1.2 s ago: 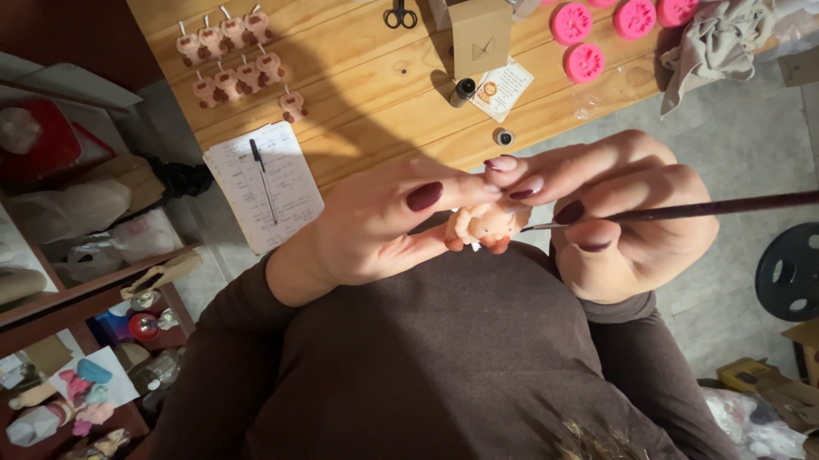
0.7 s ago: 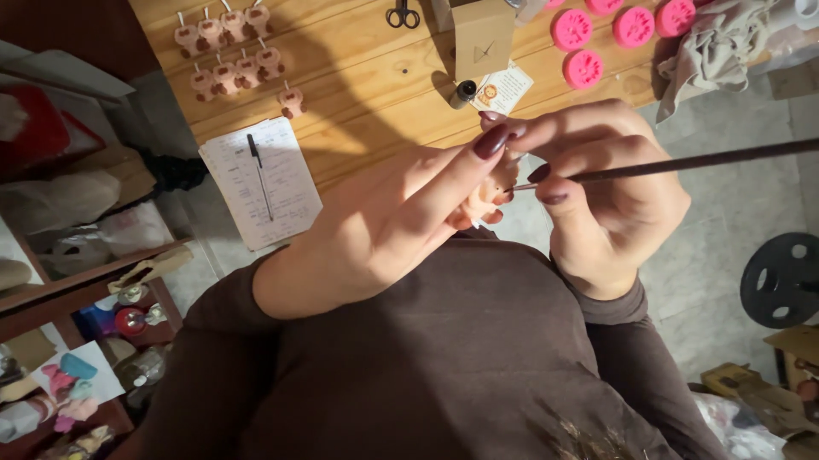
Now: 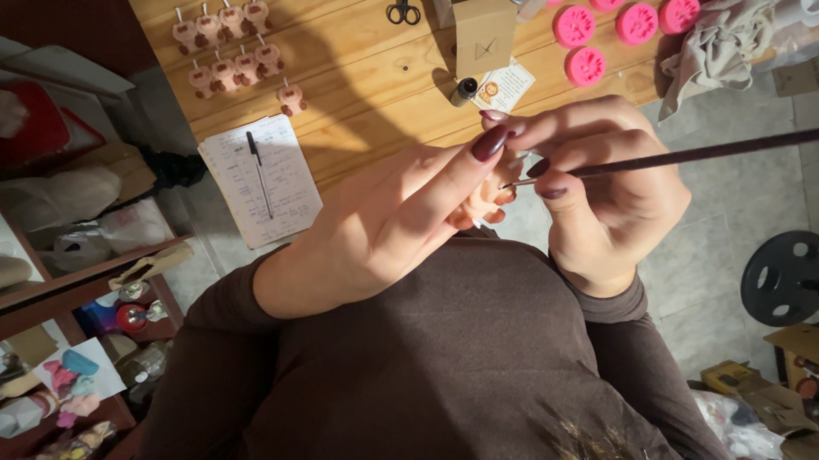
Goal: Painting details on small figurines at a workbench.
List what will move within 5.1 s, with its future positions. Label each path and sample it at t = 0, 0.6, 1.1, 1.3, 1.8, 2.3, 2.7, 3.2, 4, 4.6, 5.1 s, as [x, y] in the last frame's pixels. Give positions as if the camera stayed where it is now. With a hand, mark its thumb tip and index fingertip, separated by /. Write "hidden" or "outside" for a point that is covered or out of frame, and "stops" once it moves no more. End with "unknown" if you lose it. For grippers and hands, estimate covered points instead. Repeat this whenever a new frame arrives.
pink lion figurine: [488, 201] [486, 200] [480, 192] [414, 175] [282, 140] [293, 137] [291, 138] [289, 139] [282, 119] stops
thin dark paintbrush: [678, 157] [675, 157] [677, 162] [642, 150] [538, 98] [541, 110] [529, 108] [558, 122] [512, 159] [539, 127] [508, 158]
small black paint bottle: [463, 91] [463, 91] [463, 91] [463, 91] [463, 91] [463, 91] [463, 91] [463, 91] [463, 91] [474, 114] [444, 144]
small gray bottle cap: [505, 145] [505, 145] [505, 145] [505, 145] [505, 145] [505, 145] [505, 145] [505, 145] [505, 145] [520, 99] [480, 136]
left hand: [478, 202]/[488, 145] [473, 204]/[488, 136] [471, 207]/[447, 116] [405, 212]/[364, 119] [287, 153]/[254, 125] [297, 148]/[270, 120] [296, 149]/[265, 123] [297, 149]/[267, 128] [456, 121]/[441, 87] [473, 124]/[467, 97] [448, 159]/[447, 123]
right hand: [545, 174]/[557, 159] [539, 173]/[554, 158] [605, 187]/[600, 152] [661, 162]/[643, 134] [547, 89]/[536, 83] [551, 103]/[535, 103] [537, 102]/[523, 123] [573, 116]/[563, 119] [493, 137]/[526, 119] [512, 107]/[530, 89] [479, 146]/[482, 123]

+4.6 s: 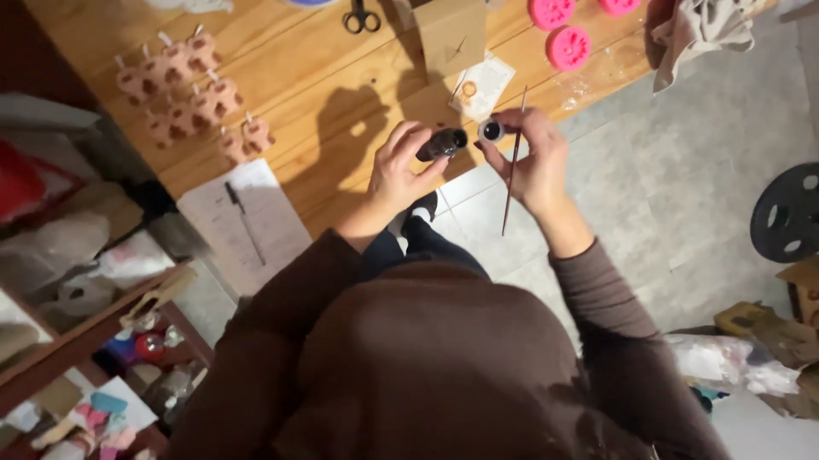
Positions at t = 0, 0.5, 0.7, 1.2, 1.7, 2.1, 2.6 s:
thin dark paintbrush: [514, 161] [475, 226] [475, 245] [471, 253] [492, 251] [487, 263] [536, 265]
small black paint bottle: [442, 144] [408, 192] [402, 207] [405, 214] [411, 206] [406, 212] [429, 211]
small gray bottle cap: [491, 130] [442, 202] [436, 220] [424, 224] [433, 207] [440, 227] [477, 218]
left hand: [442, 153]/[432, 125] [413, 207]/[407, 172] [412, 221]/[414, 190] [415, 228]/[406, 196] [418, 226]/[407, 193] [408, 227]/[417, 196] [429, 232]/[421, 187]
right hand: [484, 137]/[502, 118] [442, 209]/[442, 191] [441, 228]/[433, 211] [425, 239]/[424, 207] [427, 223]/[427, 195] [438, 244]/[442, 215] [478, 230]/[483, 200]

